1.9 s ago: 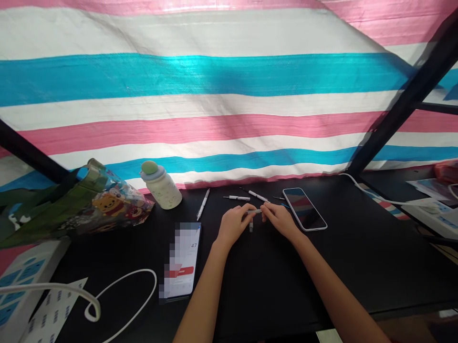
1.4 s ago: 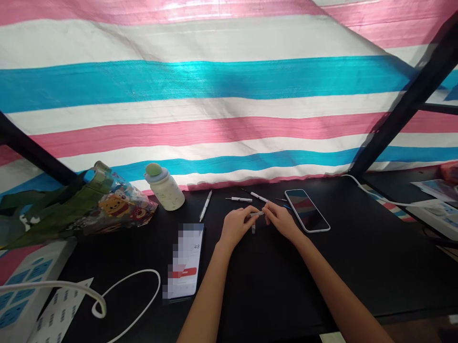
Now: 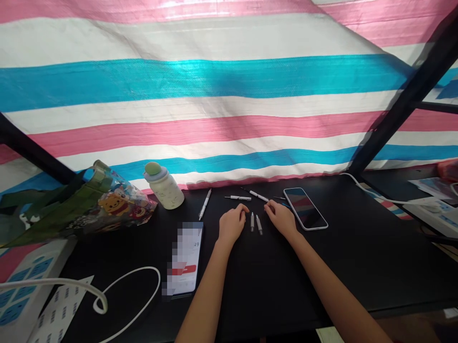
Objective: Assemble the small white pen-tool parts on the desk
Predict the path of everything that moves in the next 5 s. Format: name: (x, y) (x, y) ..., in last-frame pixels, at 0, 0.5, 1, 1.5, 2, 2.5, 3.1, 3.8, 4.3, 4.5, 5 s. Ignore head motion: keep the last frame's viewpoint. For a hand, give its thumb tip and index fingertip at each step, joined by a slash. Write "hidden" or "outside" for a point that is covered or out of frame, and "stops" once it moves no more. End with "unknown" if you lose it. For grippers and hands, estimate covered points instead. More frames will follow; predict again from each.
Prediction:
short white pen barrel with gray end: (252, 222) (252, 222) (252, 223) (250, 220) (249, 210) stops
left hand: (243, 213)/(247, 212) (244, 213)/(247, 213) (253, 218)/(252, 214) (252, 222)/(250, 218) (249, 211)/(253, 207) (254, 212)/(256, 209) (253, 216)/(255, 212) (250, 214)/(252, 214) stops
right hand: (266, 207)/(267, 211) (266, 209)/(266, 212) (266, 210)/(265, 213) (266, 210)/(265, 213) (265, 207)/(263, 210) (257, 212)/(259, 218) (258, 210)/(260, 215) (254, 213)/(255, 212) stops

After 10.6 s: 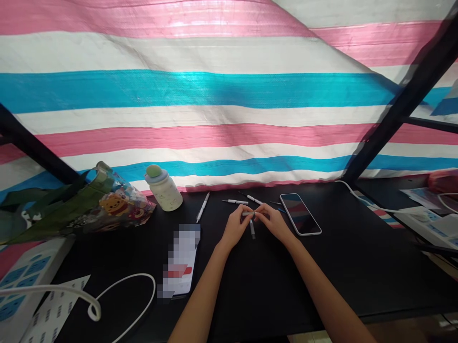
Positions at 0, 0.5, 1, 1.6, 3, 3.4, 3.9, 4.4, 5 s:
short white pen barrel with gray end: (248, 213) (249, 216) (251, 215) (251, 213) (248, 216) (250, 218) (249, 214) (249, 216) (243, 223)
left hand: (252, 215)/(253, 214) (253, 215)/(253, 216) (253, 214)/(251, 219) (253, 215)/(252, 214) (252, 217)/(253, 215) (254, 219)/(254, 219) (252, 217)/(254, 216) (252, 218)/(252, 218) (244, 223)/(247, 217)
right hand: (255, 214)/(256, 215) (257, 212)/(260, 221) (257, 211)/(260, 221) (258, 210)/(257, 217) (254, 212)/(257, 221) (256, 210)/(259, 223) (256, 210)/(257, 220) (255, 211)/(259, 223) (250, 225)/(249, 223)

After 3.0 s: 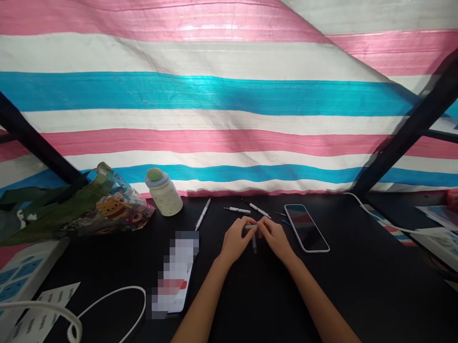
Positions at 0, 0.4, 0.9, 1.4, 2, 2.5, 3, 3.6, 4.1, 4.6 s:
short white pen barrel with gray end: (254, 243) (254, 243) (254, 243) (254, 243) (253, 235) (258, 226) (253, 225) (254, 226) (251, 225) (251, 223)
short white pen barrel with gray end: (251, 227) (253, 229) (252, 225) (252, 228) (245, 234) (260, 243) stops
left hand: (255, 228)/(256, 226) (257, 231)/(256, 230) (254, 228)/(257, 227) (255, 229)/(255, 229) (246, 234)/(249, 227) (254, 231)/(253, 230) (251, 225)/(250, 229) stops
right hand: (258, 223)/(260, 233) (259, 221)/(262, 235) (259, 221)/(260, 232) (259, 221)/(262, 235) (252, 236)/(252, 234) (259, 225)/(259, 223) (258, 223)/(261, 234) (261, 224)/(260, 232) (257, 227)/(257, 226) (258, 223)/(255, 222)

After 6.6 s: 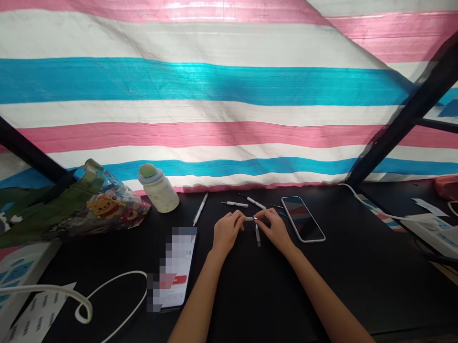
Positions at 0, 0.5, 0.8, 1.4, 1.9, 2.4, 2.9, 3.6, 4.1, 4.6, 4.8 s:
short white pen barrel with gray end: (248, 219) (250, 220) (250, 218) (251, 219) (252, 218) (248, 219) (249, 232) (253, 230) stops
short white pen barrel with gray end: (258, 235) (258, 235) (258, 235) (258, 235) (258, 235) (258, 235) (258, 234) (256, 217) (253, 219) stops
left hand: (244, 217)/(244, 224) (245, 217)/(246, 225) (246, 217)/(246, 224) (246, 218)/(248, 223) (250, 220)/(253, 218) (248, 223)/(249, 219) (251, 230)/(253, 226) (250, 221)/(253, 219) stops
right hand: (257, 221)/(255, 219) (257, 220)/(255, 223) (257, 219)/(255, 220) (257, 219)/(256, 222) (259, 216)/(261, 230) (262, 215)/(260, 221) (256, 231)/(256, 228) (262, 213)/(262, 221) (256, 222)/(256, 219) stops

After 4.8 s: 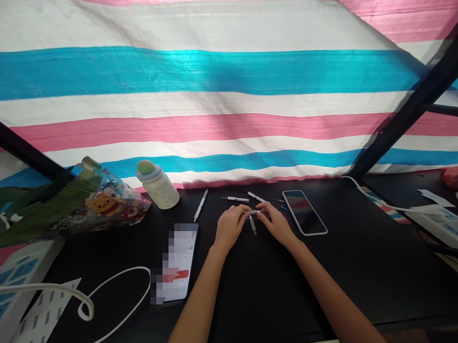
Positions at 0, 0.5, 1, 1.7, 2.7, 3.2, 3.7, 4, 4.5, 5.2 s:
right hand: (258, 214)/(257, 211) (262, 213)/(260, 210) (261, 214)/(260, 210) (258, 215)/(257, 212) (260, 213)/(260, 217) (259, 213)/(259, 219) (262, 210)/(264, 220) (260, 211)/(259, 215) (261, 211)/(261, 216) (263, 208)/(261, 212)

